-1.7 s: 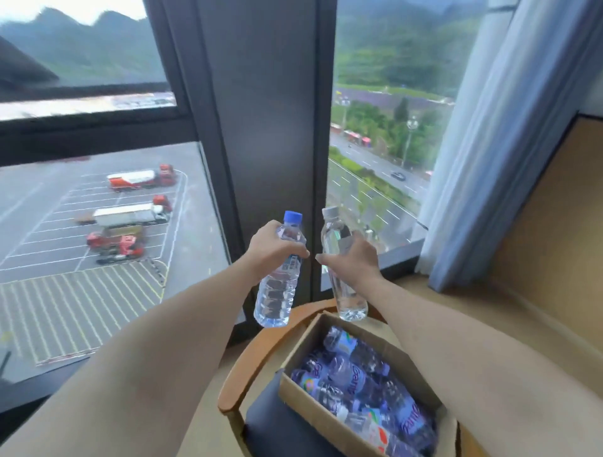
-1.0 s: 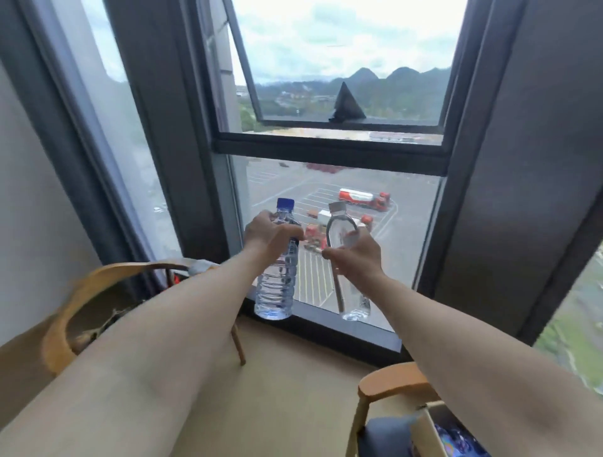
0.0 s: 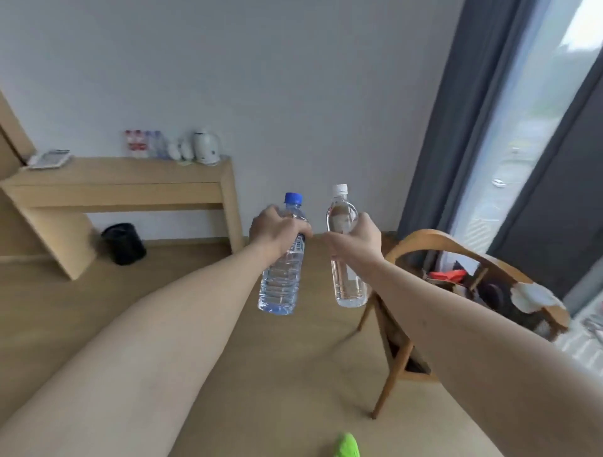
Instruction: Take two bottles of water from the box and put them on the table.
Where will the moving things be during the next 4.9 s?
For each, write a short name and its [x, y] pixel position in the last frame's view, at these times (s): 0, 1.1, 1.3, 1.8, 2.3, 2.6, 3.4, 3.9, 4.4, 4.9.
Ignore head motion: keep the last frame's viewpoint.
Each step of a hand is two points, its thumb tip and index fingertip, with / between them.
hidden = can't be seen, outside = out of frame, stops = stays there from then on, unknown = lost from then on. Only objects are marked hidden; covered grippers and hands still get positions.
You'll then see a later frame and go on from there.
ribbed water bottle with blue cap: [284, 257] [137, 191] [121, 180] [102, 167] [76, 145] [78, 147] [95, 146] [110, 148] stops
smooth water bottle with white cap and white label: [346, 248] [174, 181] [158, 171] [135, 161] [110, 136] [110, 140] [120, 143] stops
left hand: [312, 230]/[295, 219] [150, 162]/[133, 165] [133, 154]/[119, 156] [110, 144]/[99, 145] [87, 126]/[75, 126] [87, 128]/[77, 128] [97, 135]/[96, 131] [105, 141]/[109, 136] [109, 137]/[109, 135] [111, 135]/[108, 132]
right hand: [318, 235]/[343, 227] [153, 171]/[165, 166] [136, 162]/[149, 156] [113, 152]/[125, 148] [94, 130]/[102, 124] [93, 132]/[102, 128] [103, 137]/[115, 133] [114, 137]/[118, 132] [115, 130]/[120, 129] [113, 129]/[120, 128]

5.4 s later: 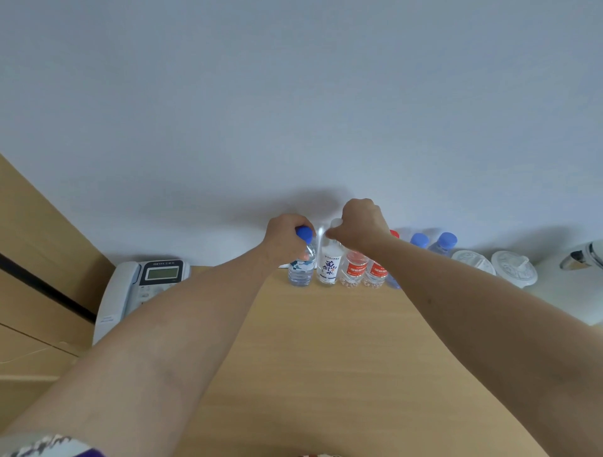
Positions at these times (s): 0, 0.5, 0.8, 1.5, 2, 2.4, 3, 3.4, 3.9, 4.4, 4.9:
left hand: [304, 258]/[311, 239] [305, 248]/[310, 232] [295, 238]/[314, 229] [297, 236]/[314, 221] [318, 229]/[325, 210] [403, 267]/[410, 239] outside unknown
right hand: [335, 233]/[352, 231] [325, 233]/[333, 216] [324, 231]/[333, 214] [326, 231]/[335, 210] [348, 241]/[362, 213] [431, 299]/[455, 268] outside unknown

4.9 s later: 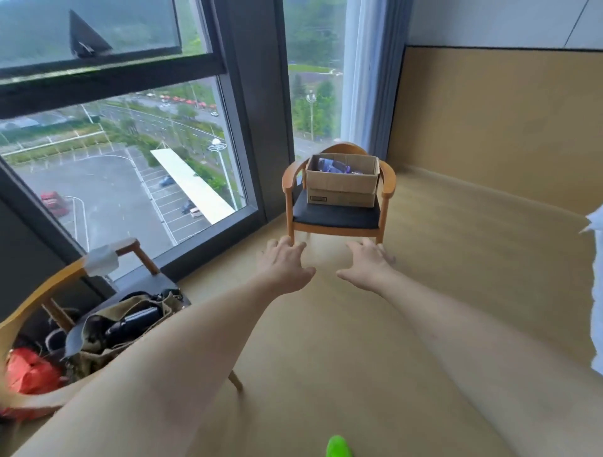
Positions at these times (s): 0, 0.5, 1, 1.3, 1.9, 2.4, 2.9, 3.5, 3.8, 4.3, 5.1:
purple Ganten water bottle: hidden [333, 166] [333, 166] [333, 166] [333, 166] [333, 166] [334, 167] [333, 170] [332, 168] [316, 149] [245, 151]
water bottle with white cap and red label: hidden hidden hidden [352, 178] [352, 178] [352, 178] [355, 181] [355, 181] [354, 174] [336, 143] [276, 135]
left hand: [315, 266]/[303, 245] [334, 206]/[326, 195] [329, 155]/[324, 150] [328, 150]/[324, 145] [334, 156]/[330, 154] [335, 163]/[335, 160] [336, 166]/[333, 164] [331, 170]/[331, 164] [328, 168]/[328, 164] [322, 145]/[317, 145] [261, 138]/[239, 144]
right hand: [335, 270]/[346, 248] [341, 214]/[349, 199] [338, 167]/[346, 160] [337, 157]/[344, 151] [351, 164]/[350, 164] [350, 179]/[350, 181] [351, 183]/[349, 183] [353, 183]/[348, 185] [354, 179]/[351, 175] [332, 146]/[332, 146] [269, 138]/[260, 133]

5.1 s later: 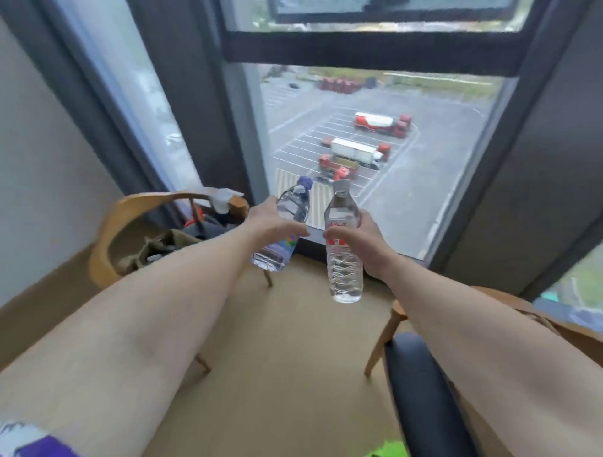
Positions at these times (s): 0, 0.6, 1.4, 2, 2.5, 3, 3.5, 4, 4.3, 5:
purple Ganten water bottle: [284, 224] outside outside hidden hidden hidden hidden hidden hidden hidden
water bottle with white cap and red label: [344, 243] outside outside outside outside outside hidden hidden hidden outside
left hand: [310, 228]/[286, 209] outside outside unknown
right hand: [325, 239]/[340, 217] outside outside outside outside unknown

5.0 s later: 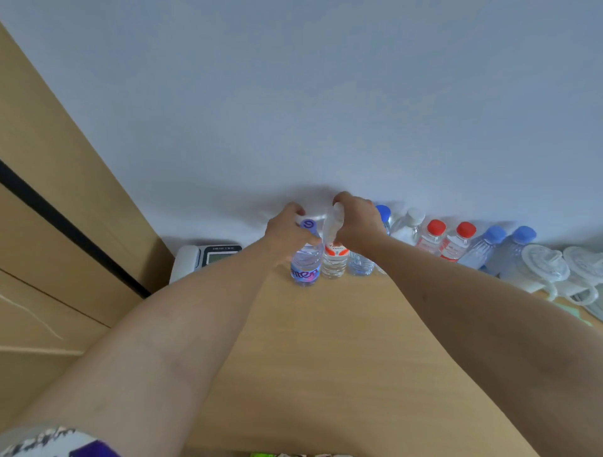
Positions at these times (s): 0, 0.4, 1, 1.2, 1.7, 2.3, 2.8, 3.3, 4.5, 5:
left hand: [320, 239]/[305, 219] [319, 231]/[309, 220] [318, 234]/[312, 221] [320, 229]/[302, 218] [325, 230]/[306, 218] [333, 219]/[324, 195] [498, 325]/[493, 283] outside unknown
right hand: [343, 235]/[336, 208] [354, 221]/[341, 200] [359, 223]/[343, 200] [359, 223]/[343, 200] [359, 224]/[343, 199] [365, 230]/[365, 196] [515, 359]/[541, 321] outside unknown

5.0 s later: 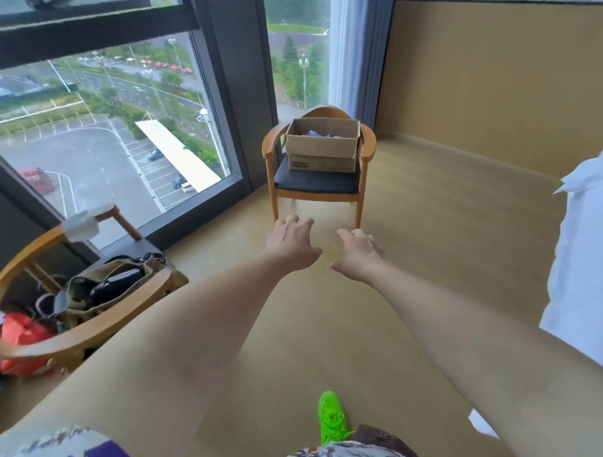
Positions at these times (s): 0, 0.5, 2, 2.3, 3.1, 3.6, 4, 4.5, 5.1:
purple Ganten water bottle: hidden hidden hidden [313, 137] [313, 146] [314, 117] [291, 88] [243, 83] [203, 124]
purple Ganten water bottle: hidden hidden [338, 125] [340, 135] [343, 142] [332, 116] [311, 86] [263, 75] [218, 106]
left hand: [320, 247]/[310, 222] [323, 164]/[316, 150] [322, 119]/[319, 119] [324, 138]/[322, 136] [322, 148]/[324, 144] [319, 119]/[315, 116] [297, 89]/[290, 86] [252, 81]/[236, 78] [213, 118]/[188, 118]
right hand: [329, 261]/[337, 233] [333, 181]/[341, 166] [330, 128]/[335, 128] [335, 139]/[342, 136] [337, 147]/[345, 141] [326, 119]/[336, 118] [302, 85]/[311, 86] [255, 79]/[257, 74] [213, 118]/[200, 111]

